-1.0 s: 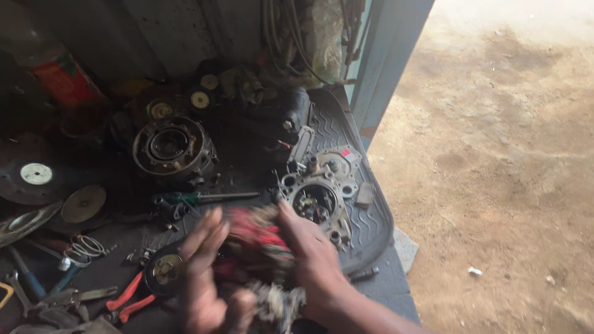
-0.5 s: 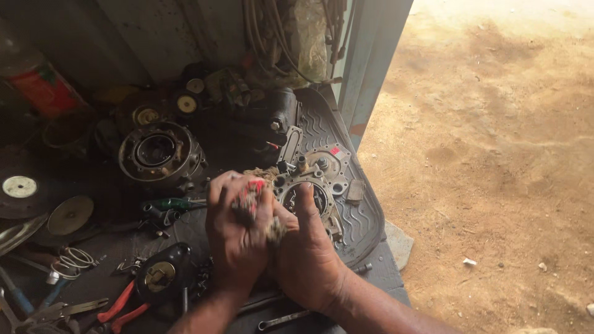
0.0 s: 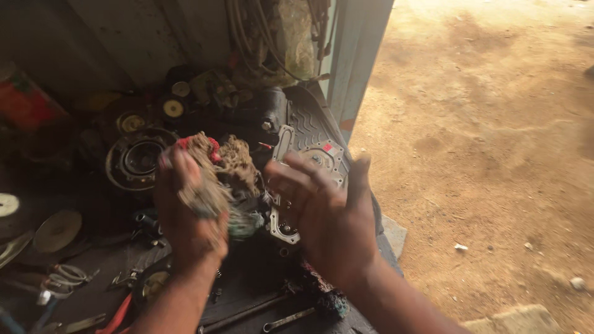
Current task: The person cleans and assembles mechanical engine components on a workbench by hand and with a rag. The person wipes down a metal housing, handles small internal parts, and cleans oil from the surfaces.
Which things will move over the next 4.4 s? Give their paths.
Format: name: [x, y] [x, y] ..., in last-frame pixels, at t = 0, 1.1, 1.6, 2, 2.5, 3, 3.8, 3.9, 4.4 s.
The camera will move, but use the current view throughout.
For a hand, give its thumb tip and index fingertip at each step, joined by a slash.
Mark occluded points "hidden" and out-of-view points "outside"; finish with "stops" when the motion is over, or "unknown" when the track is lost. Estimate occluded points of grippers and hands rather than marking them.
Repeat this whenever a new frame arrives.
dirty multicoloured rag: [221, 181] [251, 177] [286, 181] [282, 170] [288, 168] [155, 261] [176, 214] [176, 220] [195, 250]
left hand: [192, 160]/[212, 157] [224, 171]/[269, 155] [170, 161]/[270, 153] [168, 182]/[277, 170] [147, 205]/[260, 177] [186, 256]/[253, 208] [170, 244]/[191, 209] [176, 238]/[192, 207] [198, 240]/[204, 220]
right hand: [361, 158]/[278, 158] [232, 218]/[244, 164] [260, 199]/[259, 178] [276, 162]/[270, 141] [293, 170]/[287, 140] [165, 284]/[174, 264] [175, 230]/[181, 186] [179, 260]/[192, 211] [286, 309]/[290, 273]

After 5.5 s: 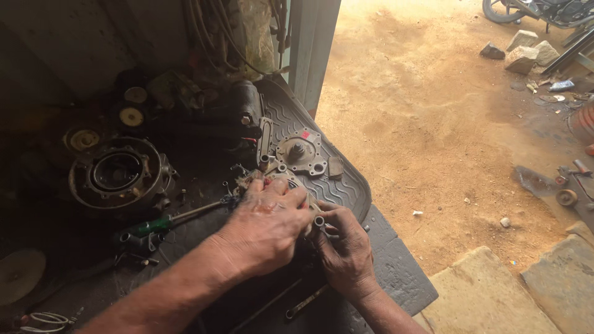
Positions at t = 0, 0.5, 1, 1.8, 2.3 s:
dirty multicoloured rag: [269, 190] [278, 172] [253, 146] [252, 203] [181, 204]
open metal engine housing: [295, 206] [290, 213] [288, 213] [285, 210] [278, 212]
left hand: [296, 224]/[308, 219] [305, 200]/[316, 200] [285, 174]/[293, 176] [246, 189]/[266, 185] [184, 209]/[188, 190]

